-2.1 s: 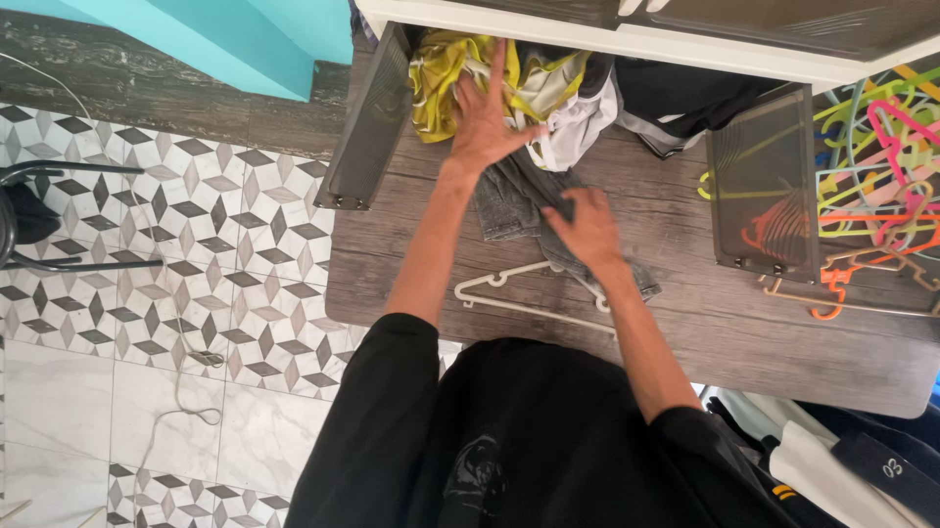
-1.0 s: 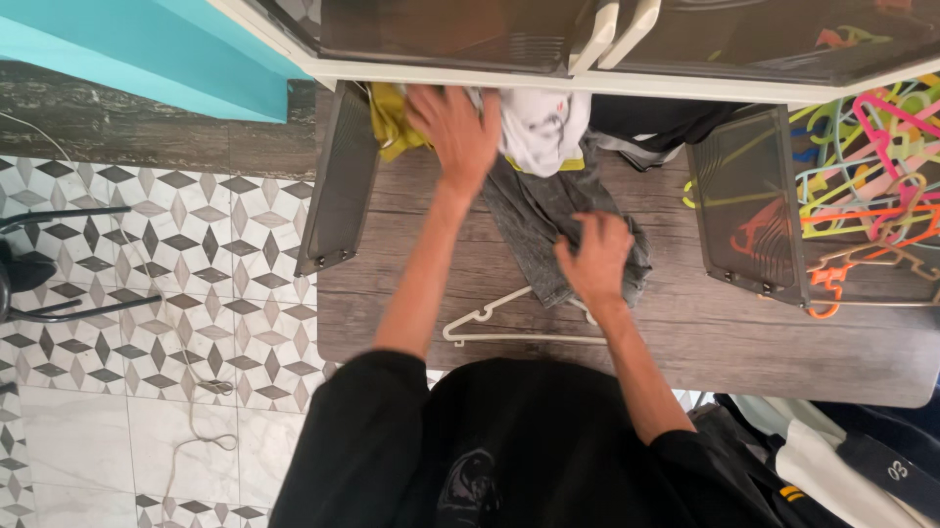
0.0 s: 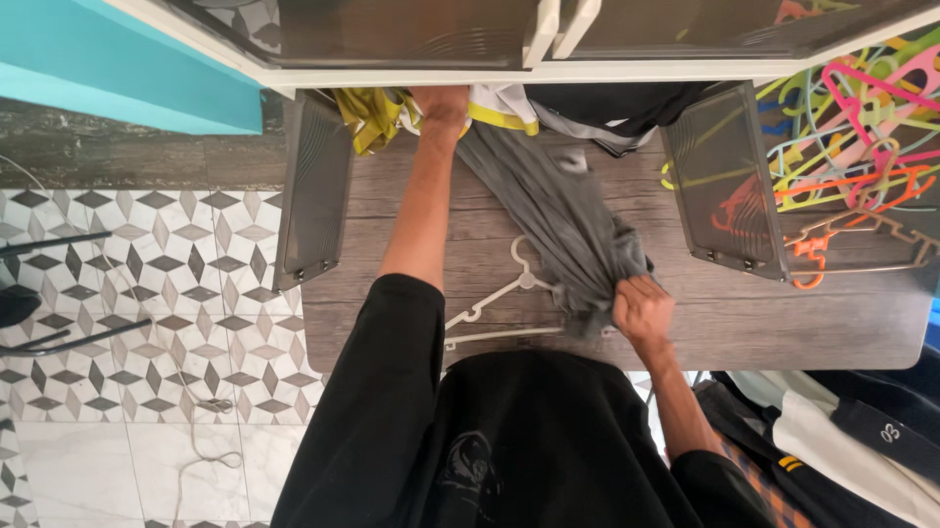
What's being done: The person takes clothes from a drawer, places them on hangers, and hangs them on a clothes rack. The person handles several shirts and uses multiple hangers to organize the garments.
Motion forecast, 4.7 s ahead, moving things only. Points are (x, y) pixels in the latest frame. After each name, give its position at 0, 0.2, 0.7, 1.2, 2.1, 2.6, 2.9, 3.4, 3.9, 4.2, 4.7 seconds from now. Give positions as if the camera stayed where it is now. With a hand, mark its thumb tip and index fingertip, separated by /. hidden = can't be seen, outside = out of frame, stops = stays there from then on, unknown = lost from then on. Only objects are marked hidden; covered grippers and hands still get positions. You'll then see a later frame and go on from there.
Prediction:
gray T-shirt: (570, 227) (589, 243) (588, 274) (553, 271) (509, 310) (495, 313) (496, 311) (515, 314) (500, 327) (491, 330) (488, 306)
white plastic hanger: (521, 304) (521, 304) (521, 304) (521, 304) (509, 320) (532, 316) (555, 344) (646, 403) (580, 356) (617, 363) (692, 376)
white and yellow patterned jersey: (433, 110) (446, 102) (437, 143) stops
left hand: (457, 56)/(454, 57) (466, 59)/(440, 36) (546, 217)/(527, 182) (492, 231)/(497, 196) (410, 297)/(405, 281) (419, 287)/(404, 294) (392, 262)/(384, 276) (368, 270)/(358, 290) (526, 396)/(523, 357) (507, 378)/(501, 362) (439, 342)/(417, 324)
right hand: (624, 290)/(622, 297) (638, 284)/(639, 286) (587, 253)/(585, 237) (622, 278)/(651, 239) (553, 342)/(563, 312) (529, 330)/(536, 310) (565, 358)/(566, 343) (667, 419)/(674, 406) (553, 365)/(570, 370) (560, 354)/(583, 358) (743, 416)/(712, 409)

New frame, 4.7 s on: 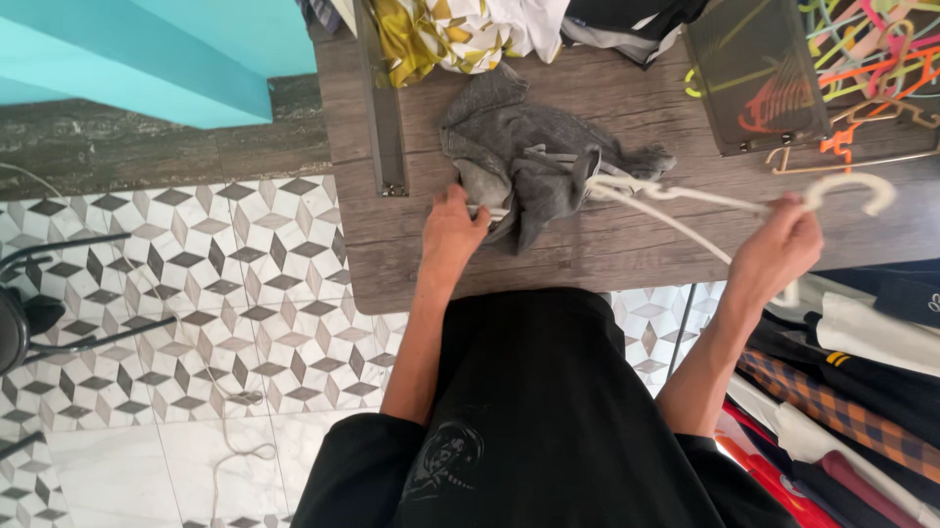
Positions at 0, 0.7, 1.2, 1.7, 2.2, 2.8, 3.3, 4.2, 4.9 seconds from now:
gray T-shirt: (532, 161) (520, 178) (523, 211) (533, 191) (537, 201) (561, 227) (567, 251) (636, 453) outside
white plastic hanger: (734, 223) (637, 121) (572, 125) (594, 123) (580, 135) (612, 129) (539, 135) (638, 364) (627, 464)
left hand: (487, 205)/(464, 194) (465, 180)/(469, 180) (472, 164)/(470, 156) (463, 136)/(473, 141) (453, 148)/(457, 143) (525, 203)/(507, 176) (447, 221)/(432, 211) (581, 452)/(569, 424) outside
right hand: (798, 196)/(766, 209) (649, 73)/(617, 112) (612, 94)/(597, 116) (649, 110)/(632, 130) (635, 131)/(620, 150) (644, 131)/(634, 145) (667, 227)/(674, 226) (764, 491)/(747, 484) outside

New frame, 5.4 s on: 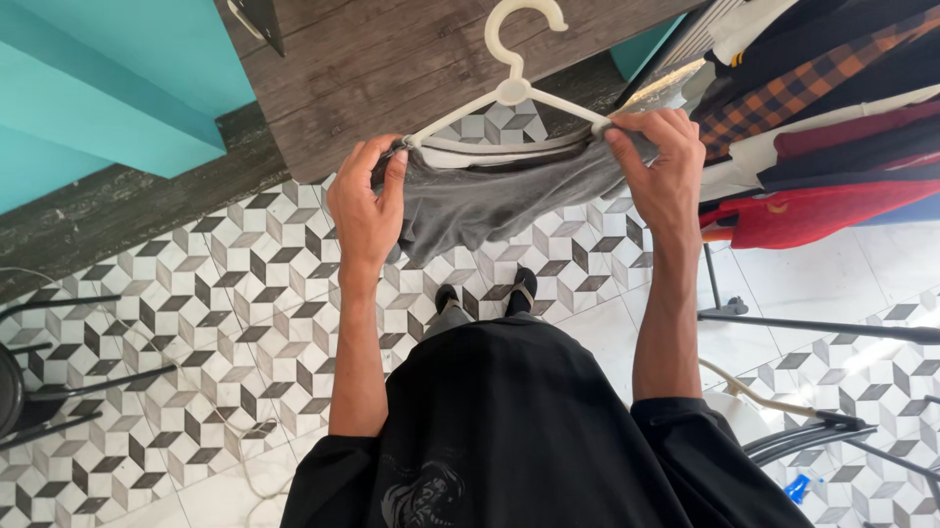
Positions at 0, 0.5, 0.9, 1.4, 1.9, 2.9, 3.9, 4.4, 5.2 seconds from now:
gray T-shirt: (499, 194) (454, 199) (433, 210) (415, 199) (434, 198) (430, 194) (469, 201) (592, 202) outside
white plastic hanger: (513, 109) (482, 119) (506, 129) (495, 136) (514, 135) (570, 122) (529, 158) (652, 216) outside
left hand: (406, 150)/(401, 144) (368, 147)/(363, 136) (396, 150)/(393, 142) (386, 148)/(386, 144) (401, 178)/(397, 157) (326, 178)/(322, 166) (431, 210)/(425, 202) (566, 237)/(560, 231) (763, 251)/(784, 238)
right hand: (607, 133)/(615, 120) (545, 152)/(541, 153) (495, 117)/(499, 117) (477, 114)/(493, 129) (510, 111)/(516, 133) (580, 90)/(559, 110) (530, 131)/(541, 149) (648, 212)/(654, 219) outside

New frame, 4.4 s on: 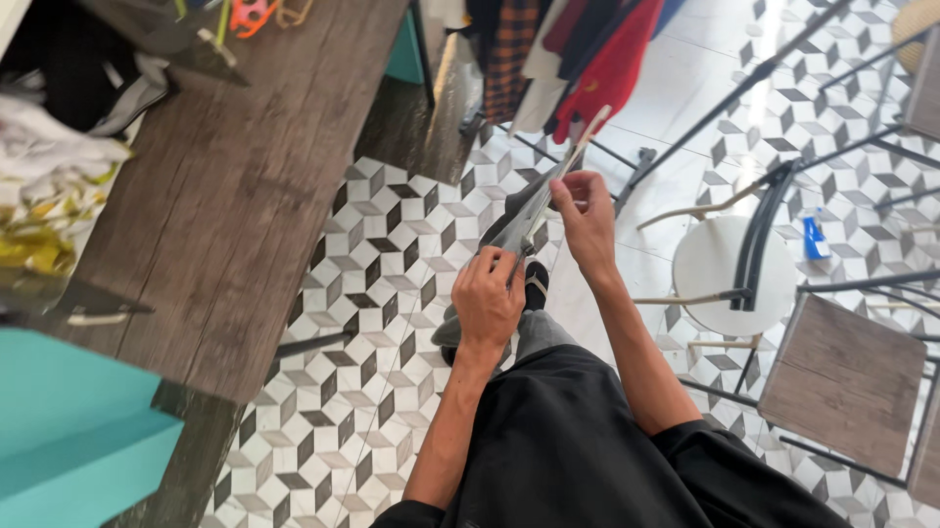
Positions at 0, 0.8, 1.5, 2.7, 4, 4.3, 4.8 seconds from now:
gray T-shirt: (517, 227) (702, 44) outside outside outside stops
white plastic hanger: (558, 179) outside outside outside outside hidden hidden
left hand: (524, 261)/(515, 260) (649, 120)/(652, 99) (630, 75)/(630, 61) (649, 6)/outside (557, 135)/(557, 130) (507, 195)/(505, 196) (445, 212)/(448, 217)
right hand: (554, 184)/(562, 181) outside outside outside (569, 127)/(560, 137) (534, 147)/(530, 158) (471, 153)/(470, 163)

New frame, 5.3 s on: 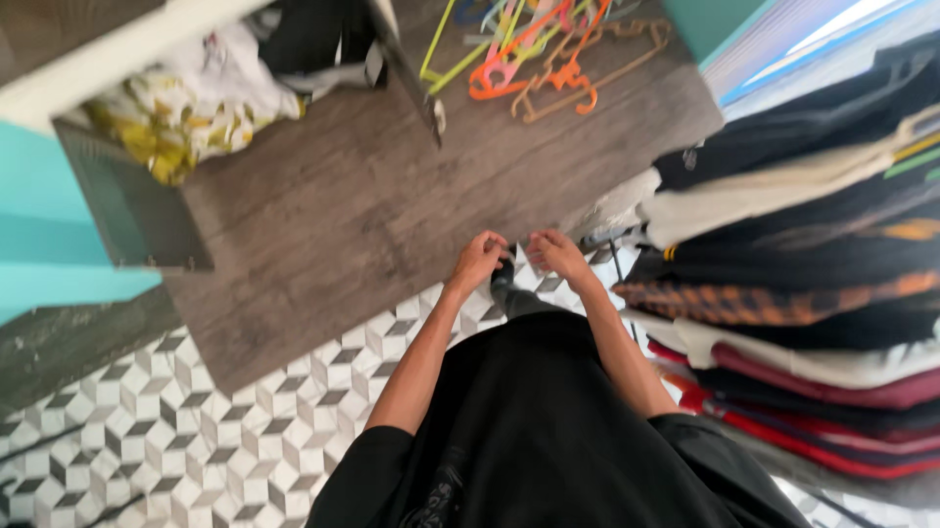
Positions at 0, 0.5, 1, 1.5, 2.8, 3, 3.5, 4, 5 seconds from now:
tan plastic hanger: (590, 66) (590, 66) (576, 26) (590, 35) (427, 235) (399, 243) (352, 246) (340, 232) (332, 231)
white and yellow patterned jersey: (198, 106) (198, 106) (198, 106) (198, 106) (198, 106) (198, 106) (198, 106) (198, 106) (202, 135)
left hand: (498, 245)/(503, 244) (507, 112)/(505, 109) (517, 86)/(518, 84) (492, 80)/(502, 82) (355, 276)/(363, 277) (334, 286)/(336, 293) (295, 297)/(288, 291) (319, 267)/(286, 252) (245, 184)/(264, 188)
right hand: (535, 236)/(529, 237) (555, 116)/(542, 121) (538, 88)/(533, 96) (655, 9)/(631, 20) (496, 197)/(494, 221) (467, 205)/(473, 232) (424, 210)/(437, 205) (278, 158)/(270, 153) (274, 204)/(271, 202)

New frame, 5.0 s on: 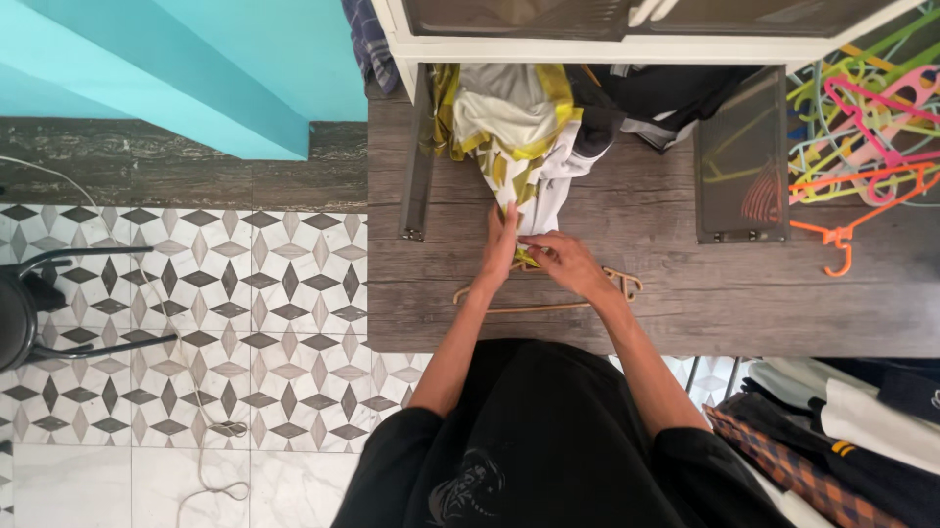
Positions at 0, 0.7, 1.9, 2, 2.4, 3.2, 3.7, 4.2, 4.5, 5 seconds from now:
tan plastic hanger: (546, 290) (546, 290) (546, 290) (546, 290) (546, 290) (563, 313) (633, 332) (884, 355) (851, 357) (689, 272)
white and yellow patterned jersey: (517, 147) (521, 149) (493, 219) (485, 234) (521, 304) (514, 285) (517, 252) (664, 303) (619, 308) (608, 312)
left hand: (512, 207)/(506, 198) (480, 175)/(485, 186) (470, 265)/(469, 250) (452, 260)/(444, 241) (478, 254)/(439, 207) (442, 266)/(441, 244) (505, 232)/(489, 222) (667, 272)/(666, 247) (618, 274)/(595, 291) (619, 274)/(627, 258)
right hand: (534, 251)/(528, 241) (580, 129)/(588, 117) (525, 199)/(515, 184) (525, 232)/(512, 212) (562, 282)/(545, 250) (579, 312)/(590, 294) (650, 321)/(655, 325) outside/(859, 361) (914, 337)/(825, 351) (714, 262)/(694, 276)

